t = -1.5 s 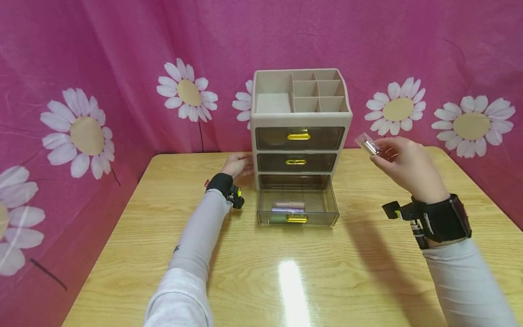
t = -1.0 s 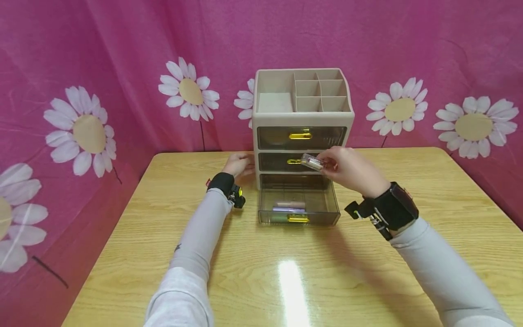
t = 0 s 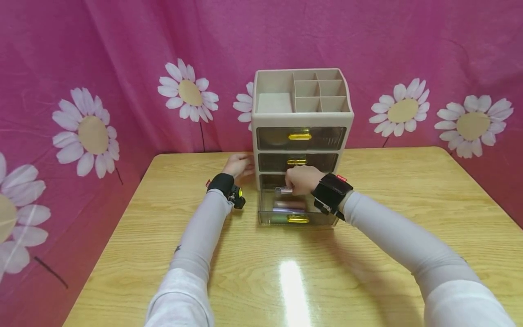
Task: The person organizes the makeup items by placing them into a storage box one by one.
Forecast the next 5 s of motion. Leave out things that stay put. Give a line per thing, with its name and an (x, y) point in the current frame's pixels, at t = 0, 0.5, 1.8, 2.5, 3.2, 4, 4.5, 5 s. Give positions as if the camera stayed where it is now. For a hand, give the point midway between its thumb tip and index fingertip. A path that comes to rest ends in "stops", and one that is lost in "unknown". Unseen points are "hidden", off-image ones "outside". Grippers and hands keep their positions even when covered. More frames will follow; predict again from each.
translucent drawer with gold handle: (297, 205) (297, 205) (297, 205) (297, 205) (298, 206) (297, 199) (297, 190) (295, 184)
right hand: (299, 187) (296, 191) (286, 188) (296, 212) (301, 220) (298, 210) (296, 194) (295, 186)

